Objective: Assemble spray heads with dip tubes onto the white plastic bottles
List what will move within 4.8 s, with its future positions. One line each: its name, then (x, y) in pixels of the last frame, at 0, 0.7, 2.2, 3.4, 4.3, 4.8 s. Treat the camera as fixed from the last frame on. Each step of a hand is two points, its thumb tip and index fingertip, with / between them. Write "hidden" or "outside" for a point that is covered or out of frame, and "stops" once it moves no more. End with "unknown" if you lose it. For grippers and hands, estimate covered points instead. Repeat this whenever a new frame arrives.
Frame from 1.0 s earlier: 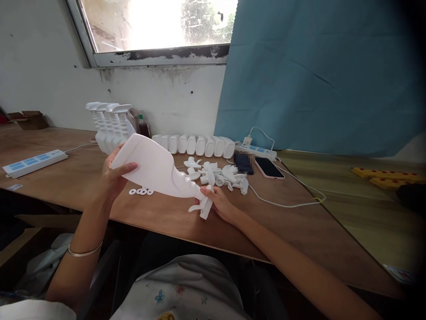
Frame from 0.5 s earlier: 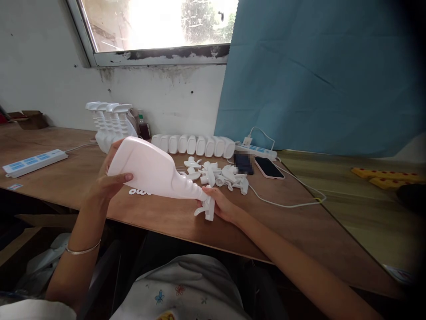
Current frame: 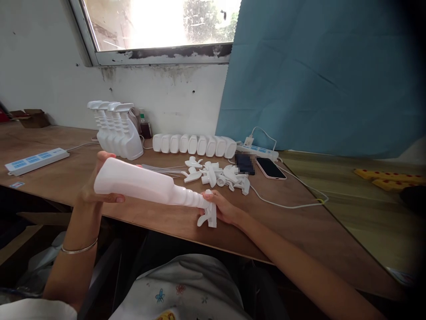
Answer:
white spray bottle with trigger head: (150, 187) (164, 169) (187, 156) (174, 178) (135, 143) (133, 143)
left hand: (124, 200)/(113, 161) (148, 161)/(144, 144) (185, 192)/(179, 172) unknown
right hand: (202, 195)/(200, 206) (208, 179)/(205, 191) (195, 121)/(207, 110) (166, 143)/(170, 142) (166, 207)/(160, 191) (167, 206)/(161, 195)

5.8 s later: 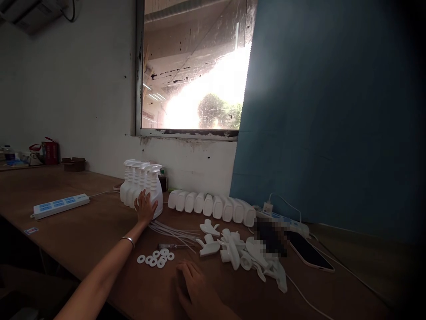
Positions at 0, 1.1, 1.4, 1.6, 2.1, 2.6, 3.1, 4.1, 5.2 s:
white trigger spray head: (209, 247) (211, 250) (210, 275) (209, 274) (204, 273) (204, 274) (203, 274) (204, 278) (202, 287)
small white ring washer: hidden hidden hidden hidden hidden (165, 248) (181, 251) (199, 271) hidden
left hand: (156, 200)/(151, 193) (191, 249)/(196, 239) (170, 254)/(173, 246) (167, 253)/(168, 249) (167, 251)/(165, 252) (166, 249)/(162, 251) (180, 249)/(177, 255) (202, 272)/(198, 269) (199, 281)/(194, 286)
right hand: (183, 290)/(174, 273) (205, 278)/(199, 258) (207, 282)/(205, 262) (211, 286)/(203, 266) (202, 278)/(201, 269) (201, 278)/(202, 270) (200, 279)/(201, 272) (199, 282)/(200, 269) (197, 288)/(200, 286)

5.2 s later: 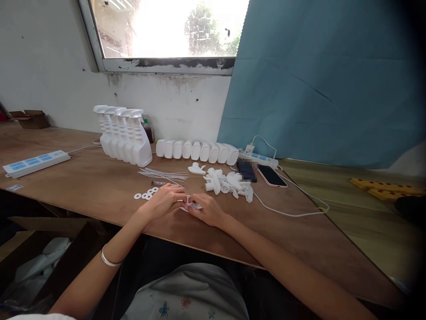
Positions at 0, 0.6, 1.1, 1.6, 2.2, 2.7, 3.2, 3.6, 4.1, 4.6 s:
thin white dip tube: hidden hidden hidden hidden (163, 176) (166, 158) (165, 159) (165, 159) (168, 160) (169, 164)
left hand: (189, 202)/(184, 206) (188, 206)/(187, 202) (186, 205)/(185, 201) (150, 182)/(152, 175) (151, 180)/(151, 183) (177, 183)/(171, 182) (188, 189)/(183, 188) (188, 190)/(183, 189) (189, 191)/(183, 190) (189, 197)/(187, 198)
right hand: (187, 207)/(189, 206) (187, 210)/(189, 196) (186, 211)/(188, 198) (187, 211)/(183, 202) (187, 211)/(184, 203) (187, 211)/(186, 200) stops

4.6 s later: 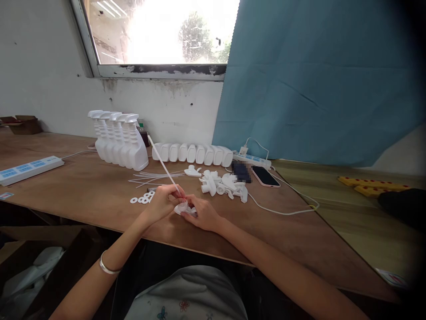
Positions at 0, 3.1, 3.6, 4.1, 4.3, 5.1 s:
white trigger spray head: (184, 209) hidden (209, 200) (244, 183) (257, 178) (252, 179)
white plastic bottle: (156, 152) (163, 140) (156, 139) (139, 148) (136, 159) (154, 172)
thin white dip tube: (165, 167) hidden (152, 215) (205, 177) (217, 168) (216, 171)
left hand: (185, 199)/(183, 200) (157, 153)/(163, 146) (149, 160)/(154, 151) (124, 162)/(116, 153) (112, 166)/(120, 161) (126, 173)/(134, 172)

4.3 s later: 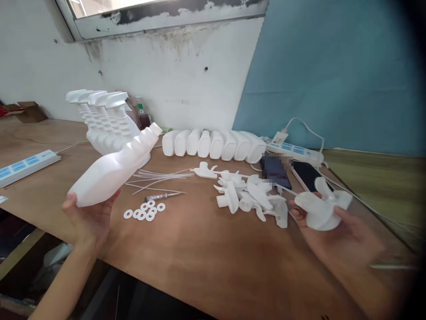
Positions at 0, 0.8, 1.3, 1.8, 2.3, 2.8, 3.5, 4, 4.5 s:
white trigger spray head: (323, 207) (311, 208) (316, 207) (309, 207) (284, 241) (284, 266) (276, 236) (276, 239) (276, 259)
white plastic bottle: (114, 172) (145, 187) (140, 183) (143, 185) (184, 222) (186, 225) (189, 213) (191, 217) (189, 225)
left hand: (74, 189)/(93, 175) (103, 192)/(120, 185) (98, 191)/(114, 182) (101, 191)/(118, 182) (143, 212)/(157, 196) (138, 211)/(147, 196) (151, 223)/(146, 211) (150, 217)/(151, 198) unknown
right hand: (335, 204)/(321, 191) (322, 206)/(307, 193) (328, 206)/(311, 192) (322, 206)/(311, 195) (267, 250)/(264, 232) (256, 258)/(262, 254) (256, 239)/(256, 228) (251, 247)/(256, 235) (249, 256)/(255, 248)

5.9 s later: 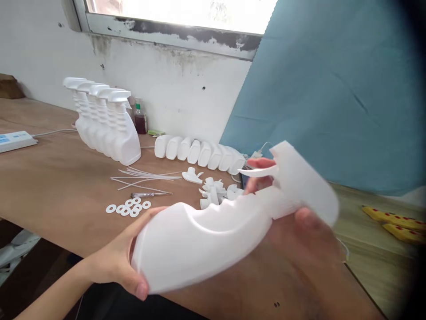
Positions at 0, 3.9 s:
white trigger spray head: (296, 182) (57, 101)
white plastic bottle: (200, 242) (59, 143)
left hand: (145, 298)/(173, 209) (77, 154)/(47, 145)

